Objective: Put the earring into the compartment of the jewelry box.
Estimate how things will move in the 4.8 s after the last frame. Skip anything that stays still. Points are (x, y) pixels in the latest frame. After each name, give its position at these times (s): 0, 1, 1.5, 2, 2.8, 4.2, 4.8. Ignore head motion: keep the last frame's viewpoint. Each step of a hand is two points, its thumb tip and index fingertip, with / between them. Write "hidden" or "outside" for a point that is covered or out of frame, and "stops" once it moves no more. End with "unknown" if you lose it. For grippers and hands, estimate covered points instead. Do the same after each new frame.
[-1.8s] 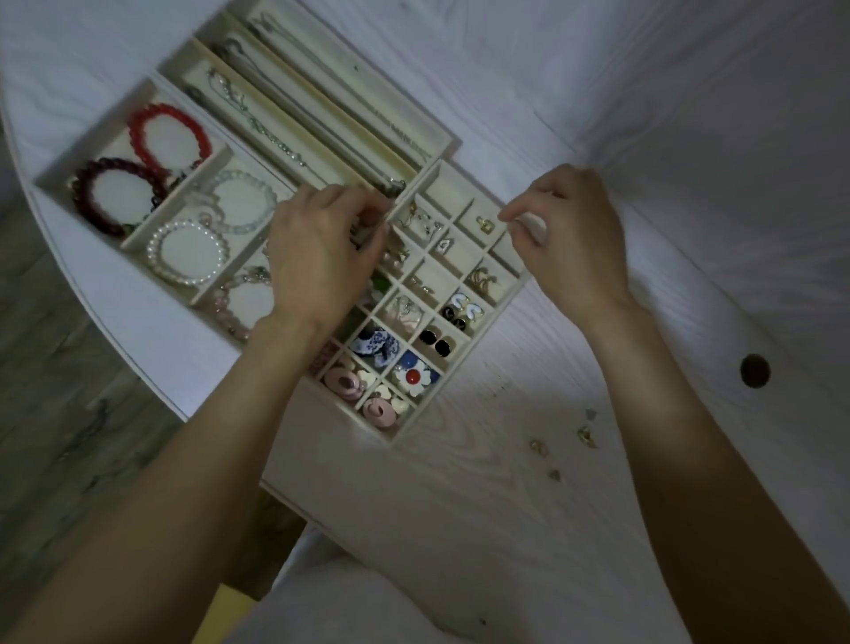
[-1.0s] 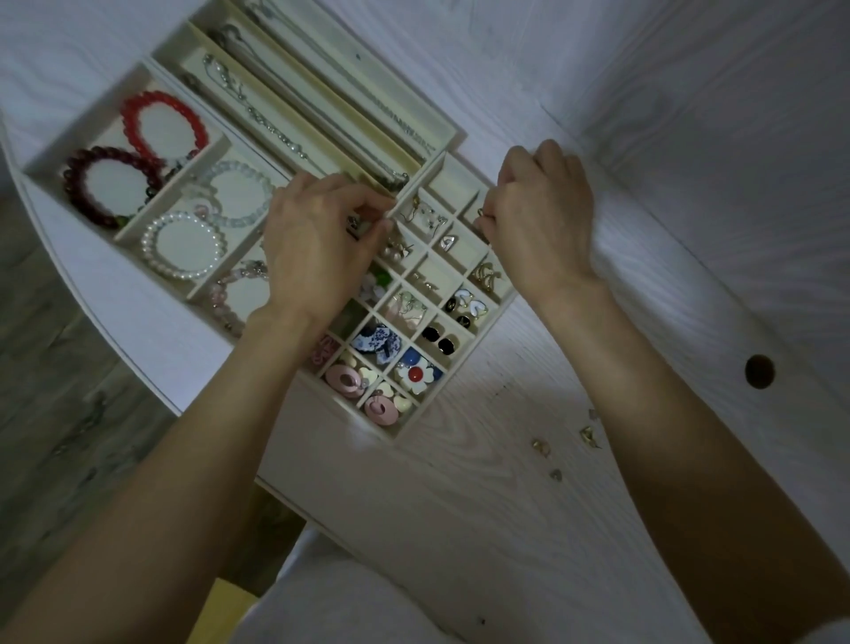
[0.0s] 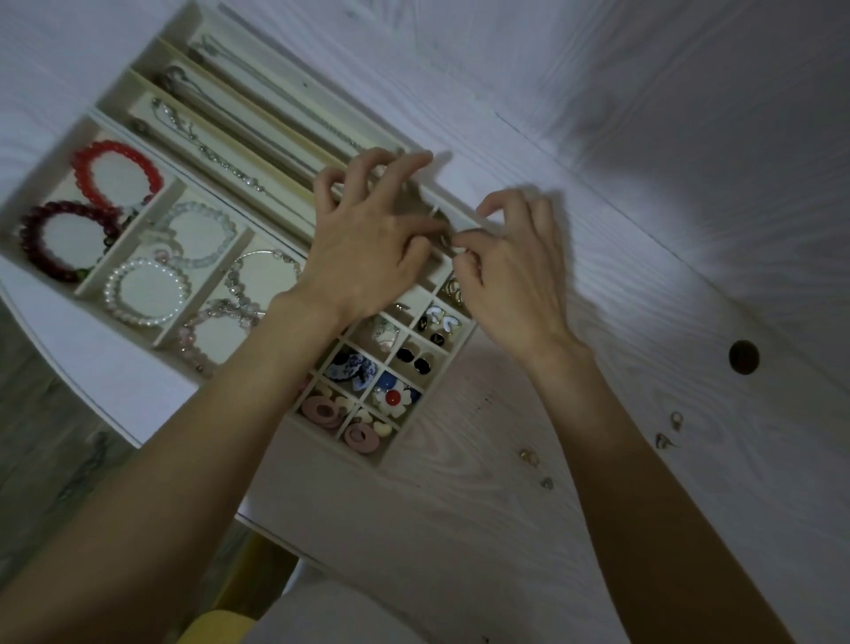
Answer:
gold rhinestone earring: (575, 440) (575, 440) (575, 440) (575, 440) (570, 435) (446, 243) (444, 244)
left hand: (432, 224)/(447, 224) (403, 232)/(417, 208) (404, 233)/(419, 211) (456, 357)/(449, 321) (449, 353)/(453, 328) (388, 241)/(391, 227) (386, 232)/(394, 226)
right hand: (466, 240)/(460, 237) (454, 222)/(448, 230) (442, 228)/(432, 240) (576, 457)/(587, 428) (572, 436)/(577, 435) (459, 234)/(449, 232) (445, 232)/(452, 232)

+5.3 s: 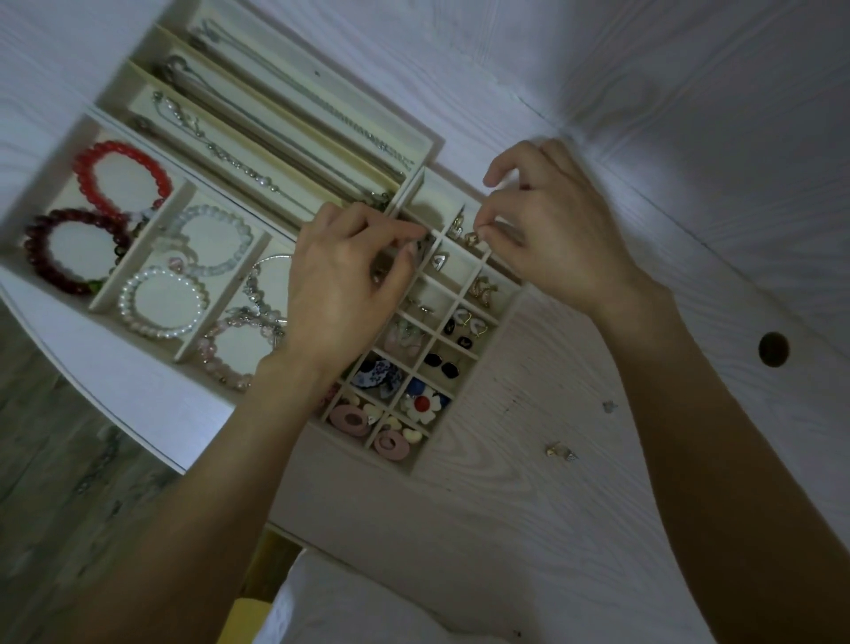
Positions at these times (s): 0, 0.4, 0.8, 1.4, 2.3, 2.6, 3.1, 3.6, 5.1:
silver heart stud earring: (568, 455) (568, 455) (568, 455) (568, 455) (568, 455) (568, 455) (568, 455) (579, 417) (490, 259)
gold hoop earring: (554, 450) (554, 450) (554, 450) (554, 450) (554, 450) (554, 450) (554, 450) (573, 401) (571, 405)
left hand: (411, 238)/(420, 226) (430, 255)/(432, 223) (431, 254)/(431, 222) (428, 257)/(429, 221) (427, 254)/(428, 221) (451, 265)/(441, 231) (478, 359)/(479, 330) (478, 359)/(482, 332) (341, 289)/(347, 259)
right hand: (485, 224)/(486, 226) (499, 235)/(482, 235) (486, 221)/(481, 227) (485, 219)/(491, 218) (469, 223)/(477, 222) (547, 238)/(550, 225) (551, 472)/(568, 437) (573, 435)/(582, 418) (484, 262)/(485, 247)

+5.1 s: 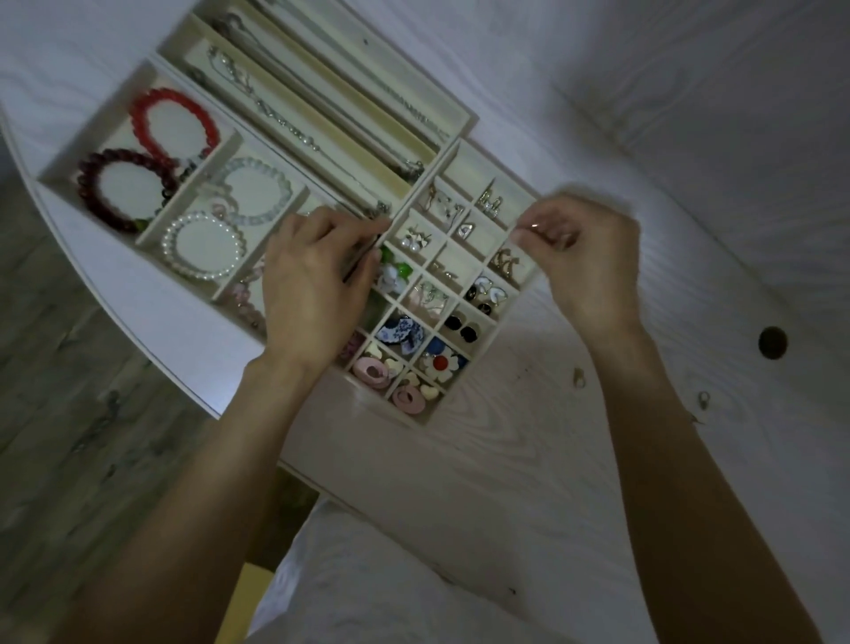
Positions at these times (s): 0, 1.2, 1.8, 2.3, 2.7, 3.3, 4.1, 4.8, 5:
silver heart stud earring: (515, 231) (455, 260) (445, 257) stops
silver heart stud earring: (614, 384) (614, 384) (614, 384) (614, 384) (614, 384) (589, 384) (526, 297) (480, 247) (474, 256)
left hand: (374, 247)/(382, 219) (375, 246)/(381, 221) (375, 244)/(381, 219) (392, 256)/(393, 226) (488, 352)/(478, 318) (482, 347)/(482, 321) (368, 276)/(364, 242) (367, 259)/(373, 226) (369, 260)/(374, 227)
right hand: (510, 232)/(513, 218) (460, 259)/(460, 252) (451, 258)/(455, 249) (476, 251)/(472, 239) (620, 402)/(641, 373) (596, 397)/(596, 377) (529, 303)/(525, 278) (482, 252)/(480, 229) (475, 258)/(477, 245)

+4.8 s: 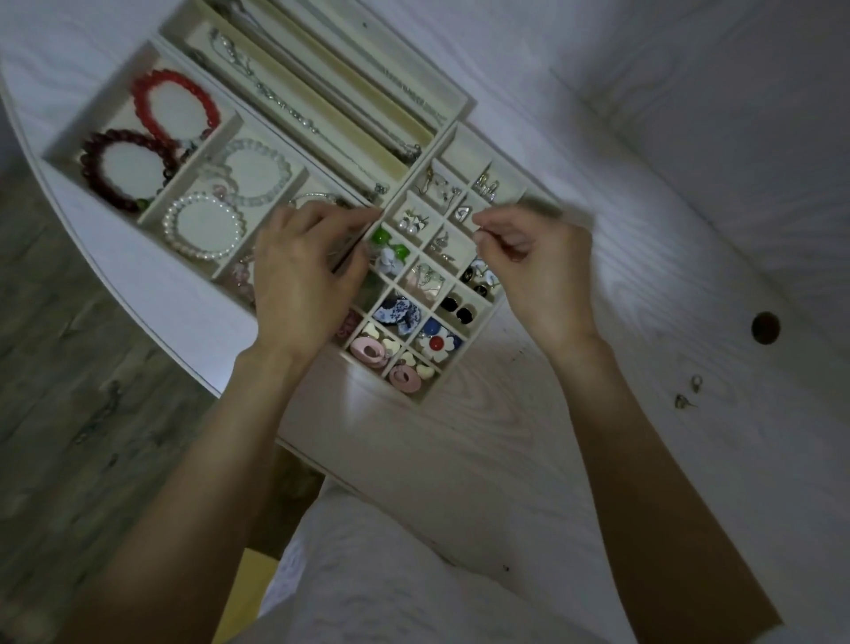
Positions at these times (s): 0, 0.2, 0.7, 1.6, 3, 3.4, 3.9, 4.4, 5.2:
silver heart stud earring: (477, 228) (470, 238) (475, 250) (455, 250) stops
gold hoop earring: (574, 361) (574, 361) (574, 361) (574, 361) (574, 361) (574, 361) (574, 361) (584, 333) (522, 222)
left hand: (365, 239)/(371, 207) (367, 241)/(373, 209) (368, 241)/(374, 211) (365, 239)/(374, 209) (367, 241)/(375, 211) (375, 249)/(381, 211) (476, 331)/(481, 298) (483, 330)/(487, 299) (401, 196)/(399, 169)
right hand: (478, 233)/(477, 211) (472, 240)/(474, 228) (472, 248)/(487, 244) (461, 248)/(453, 232) (466, 248)/(456, 249) (482, 242)/(481, 240) (564, 374)/(586, 351) (588, 331)/(587, 336) (533, 213)/(534, 210)

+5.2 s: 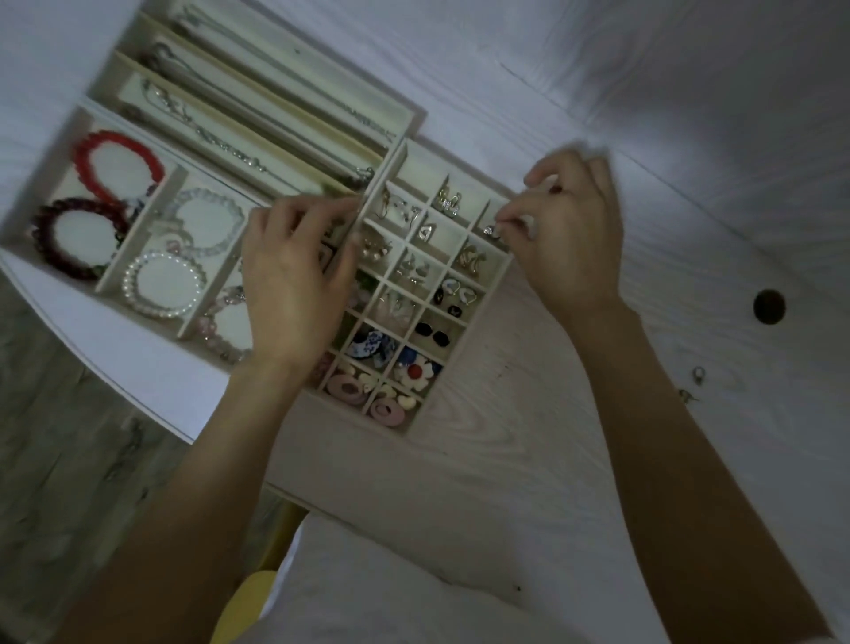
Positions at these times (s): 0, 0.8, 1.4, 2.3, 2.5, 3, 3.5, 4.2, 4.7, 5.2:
gold hoop earring: (699, 376) (699, 376) (699, 376) (699, 376) (699, 376) (632, 370) (581, 314) (501, 227) stops
left hand: (355, 228)/(350, 199) (361, 223)/(358, 200) (359, 222)/(358, 199) (481, 328)/(479, 293) (467, 321)/(481, 289) (468, 317)/(480, 285) (468, 317)/(480, 288) (481, 324)/(479, 291) (479, 316)/(475, 284) (481, 315)/(476, 286)
right hand: (499, 223)/(500, 219) (515, 223)/(499, 221) (519, 229)/(502, 220) (650, 367)/(645, 340) (709, 425)/(723, 399) (633, 376)/(643, 366) (608, 359)/(613, 359) (508, 216)/(504, 216) (536, 237)/(516, 227) (525, 233)/(513, 231)

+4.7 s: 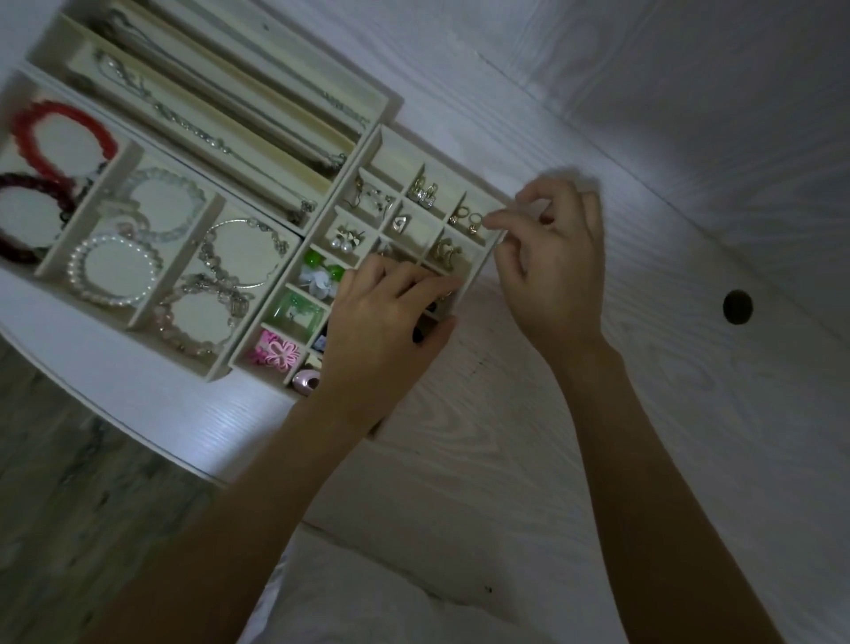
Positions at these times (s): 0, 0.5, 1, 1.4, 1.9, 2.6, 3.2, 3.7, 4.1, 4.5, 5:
left hand: (453, 310)/(450, 277) (455, 309)/(451, 279) (442, 249)/(436, 222) (414, 242)/(416, 217) (427, 260)/(431, 228) (430, 258)/(433, 228) stops
right hand: (512, 230)/(492, 220) (501, 226)/(489, 224) (483, 238)/(482, 232) (496, 228)/(487, 225) (478, 204)/(479, 186) (489, 215)/(476, 225) (514, 200)/(500, 213) (500, 228)/(484, 228) (501, 223)/(476, 213) (501, 224)/(474, 213) (486, 225)/(464, 217)

